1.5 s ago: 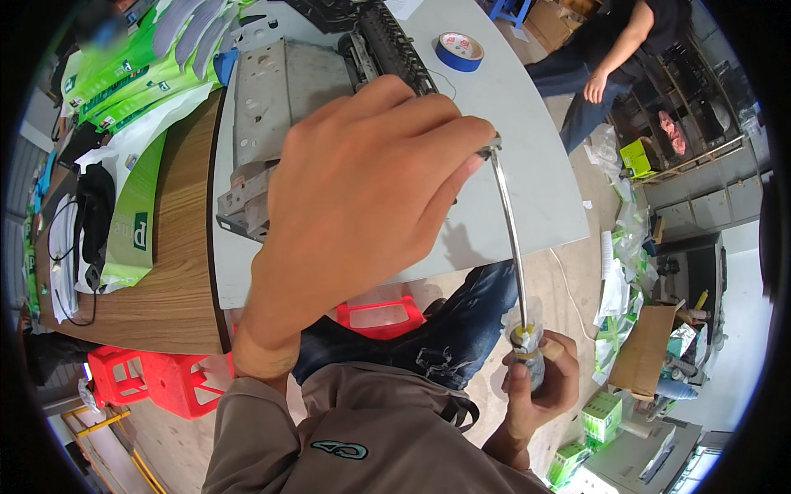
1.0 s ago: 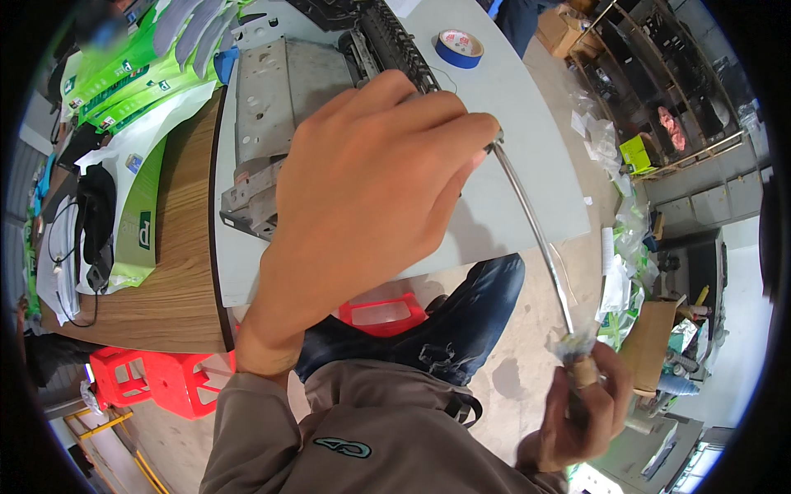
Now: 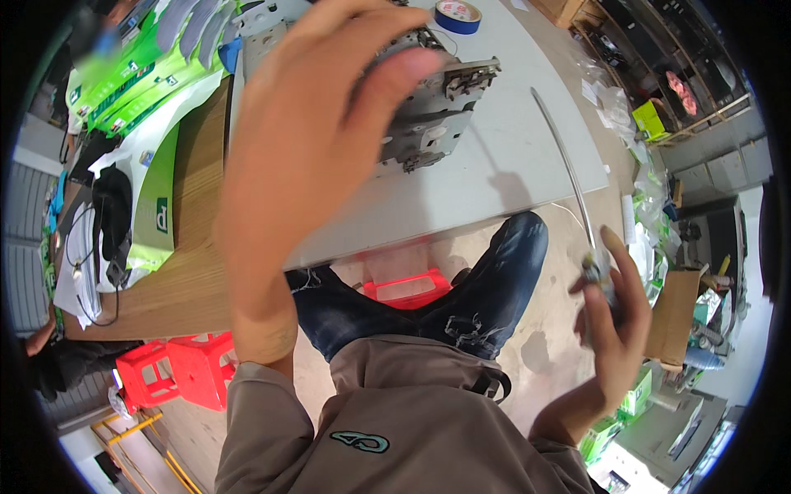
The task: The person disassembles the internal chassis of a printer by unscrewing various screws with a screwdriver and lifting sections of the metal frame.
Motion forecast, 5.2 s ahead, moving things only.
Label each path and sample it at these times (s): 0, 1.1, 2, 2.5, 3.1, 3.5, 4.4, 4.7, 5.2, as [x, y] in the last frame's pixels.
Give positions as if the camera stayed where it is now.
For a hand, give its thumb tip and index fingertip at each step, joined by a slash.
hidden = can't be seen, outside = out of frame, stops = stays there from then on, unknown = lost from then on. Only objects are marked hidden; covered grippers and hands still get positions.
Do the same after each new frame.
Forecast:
long screwdriver with plastic-wrapped handle: [586, 228] [485, 105] [486, 111] [488, 113] [525, 116] [520, 193] [477, 213] stops
metal printer chassis: [371, 68] [351, 63] [323, 87] [319, 88] [417, 41] [401, 55] [314, 79] stops
left hand: [422, 67]/[416, 25] [293, 107]/[258, 47] [272, 183]/[258, 171] [258, 188]/[231, 173] [420, 39]/[393, 45] [327, 86]/[323, 109] [209, 167]/[258, 178] [202, 174]/[259, 176] [199, 183]/[260, 175]
right hand: [586, 291]/[603, 235] [508, 146]/[519, 110] [512, 148]/[519, 115] [516, 150]/[525, 120] [574, 139]/[583, 132] [626, 208]/[614, 183] [588, 209]/[573, 201] [587, 214]/[573, 190] [582, 210]/[566, 191]

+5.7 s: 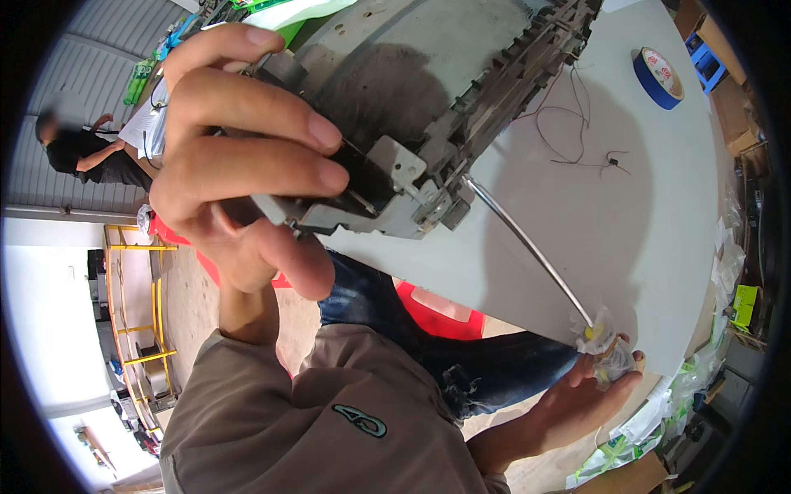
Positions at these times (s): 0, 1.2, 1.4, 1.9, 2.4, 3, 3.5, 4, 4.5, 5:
long screwdriver with plastic-wrapped handle: [562, 287] [534, 296] [549, 293] [539, 310] [534, 314] [542, 314] [530, 324] [539, 293] [562, 284] [568, 333]
metal printer chassis: [420, 80] [364, 26] [365, 6] outside [396, 18] [393, 12] [409, 45] [434, 31] [389, 10] [353, 3]
left hand: [311, 317]/[303, 175] [242, 176]/[232, 86] [249, 187]/[228, 82] [218, 187]/[251, 87] [243, 70]/[255, 51] [240, 85]/[261, 58] [223, 87]/[252, 52] [227, 219]/[220, 123] [304, 239]/[245, 127] [304, 250]/[268, 115]
right hand: [644, 380]/[634, 351] [622, 396]/[630, 348] [606, 393]/[633, 355] [609, 403]/[631, 360] [621, 389]/[638, 346] [626, 382]/[642, 338] [624, 378]/[633, 342] [616, 396]/[630, 350] [624, 380]/[632, 341] [615, 408]/[624, 372]

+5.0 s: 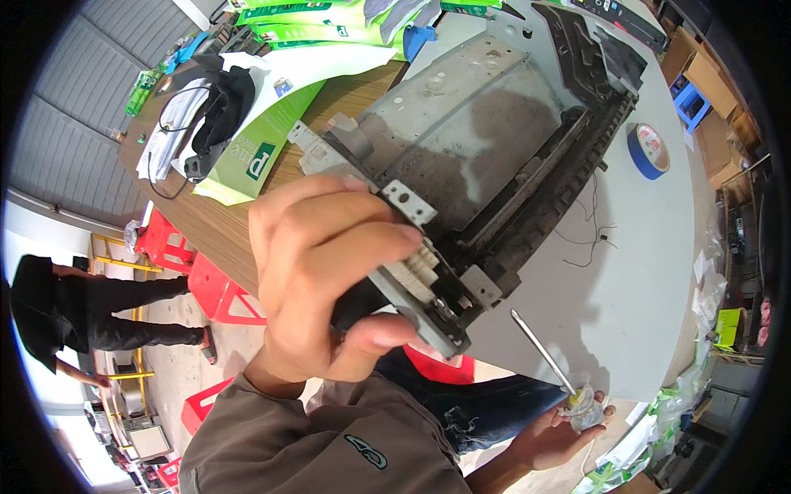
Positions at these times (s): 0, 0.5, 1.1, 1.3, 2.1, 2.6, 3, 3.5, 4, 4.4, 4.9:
long screwdriver with plastic-wrapped handle: [559, 373] [567, 401] [556, 416] [527, 417] [523, 458] [543, 452] [544, 438] [544, 441] [554, 435] [548, 442] [547, 446]
metal printer chassis: [476, 154] [433, 143] [419, 162] [426, 238] [536, 338] [552, 300] [558, 315] [560, 330] stops
left hand: [435, 344]/[389, 231] [437, 385]/[409, 266] [421, 360]/[423, 207] [447, 316]/[462, 166] [648, 381]/[644, 283] [654, 341]/[630, 202] [651, 352]/[636, 246] [649, 370]/[631, 264] [647, 376]/[631, 262] [644, 377]/[628, 256] [642, 378]/[628, 253]
right hand: [603, 430]/[608, 401] [605, 450]/[613, 422] [556, 489]/[567, 455] [486, 493]/[514, 446] outside/[519, 468] outside/[530, 448] [485, 492]/[540, 464] [477, 482]/[530, 486] [488, 489]/[543, 475] outside/[539, 480] outside/[538, 484]

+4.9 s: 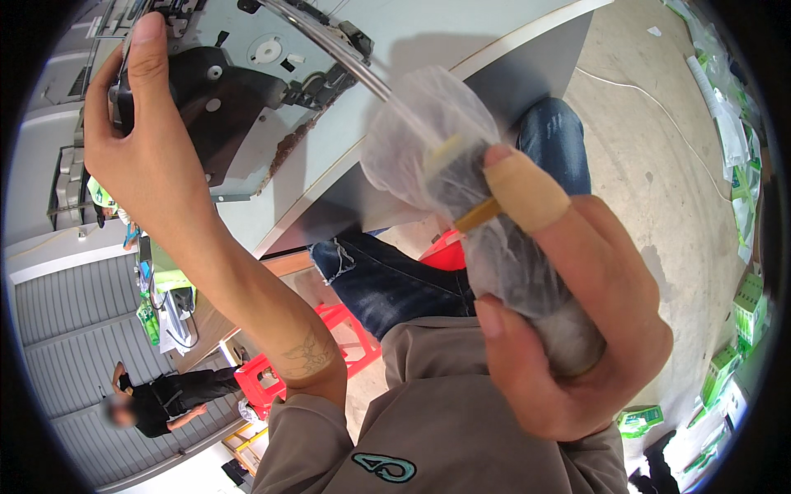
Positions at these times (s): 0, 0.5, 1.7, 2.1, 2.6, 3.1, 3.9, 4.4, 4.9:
long screwdriver with plastic-wrapped handle: [402, 107] [393, 114] hidden hidden [519, 91] [539, 108] [532, 148] [509, 96] [516, 113]
metal printer chassis: [232, 78] [231, 79] [247, 72] [239, 74] [229, 9] outside stops
left hand: [164, 14]/[141, 51] [159, 18]/[140, 52] outside outside [300, 18]/[233, 7] [494, 105]/[474, 70] [410, 100]/[455, 68] [370, 61]/[437, 39] [401, 44]/[418, 22]
right hand: [519, 312]/[529, 167] [526, 319]/[520, 177] [707, 260]/[628, 157] [632, 194]/[622, 57] [605, 251]/[607, 126] [544, 306]/[612, 201] [590, 325]/[588, 218] [526, 275]/[589, 173] [542, 291]/[599, 194]

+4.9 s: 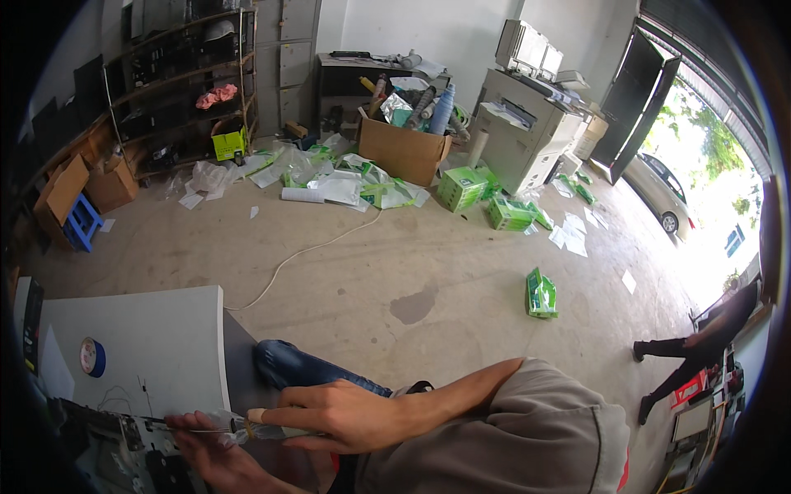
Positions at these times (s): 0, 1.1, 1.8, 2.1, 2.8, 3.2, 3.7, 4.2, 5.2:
long screwdriver with plastic-wrapped handle: [225, 430] [225, 426] [253, 392] [269, 399] [251, 387] [258, 403] [258, 416] [277, 418] [285, 378]
left hand: [182, 436]/[176, 422] [173, 435]/[162, 416] [188, 415]/[177, 396] [189, 423]/[188, 409] [195, 410]/[188, 390] [186, 425]/[178, 401] [190, 429]/[160, 401] [180, 449]/[163, 413] [230, 428]/[226, 415]
right hand: [298, 447]/[259, 417] [296, 447]/[265, 400] [322, 398]/[302, 347] [337, 417]/[329, 413] [317, 412]/[293, 362] [327, 424]/[311, 394] [338, 446]/[306, 381] [348, 423]/[349, 387] [331, 371]/[340, 347]

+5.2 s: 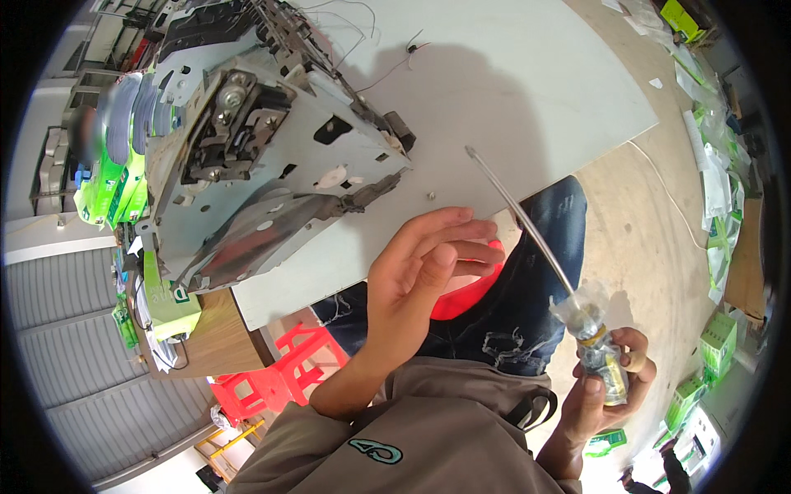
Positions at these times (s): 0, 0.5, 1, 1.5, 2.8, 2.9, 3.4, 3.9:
long screwdriver with plastic-wrapped handle: [562, 278] [543, 271] [577, 209] [596, 174] [569, 188] [574, 198] [478, 267] [497, 269]
metal printer chassis: [266, 136] [266, 136] [266, 136] [266, 136] [250, 102] [249, 109] [233, 179] [226, 187]
left hand: [448, 246]/[464, 208] [412, 235]/[410, 202] [446, 255]/[456, 230] outside [296, 152]/[250, 143] [271, 168]/[235, 173] [207, 330]/[191, 318] [117, 365]/[190, 271]
right hand: [592, 380]/[620, 361] [591, 362]/[609, 343] [637, 292]/[643, 273] [655, 254]/[653, 241] [668, 241]/[652, 228] [667, 244]/[651, 232] [613, 259]/[603, 235] [612, 265]/[601, 236]

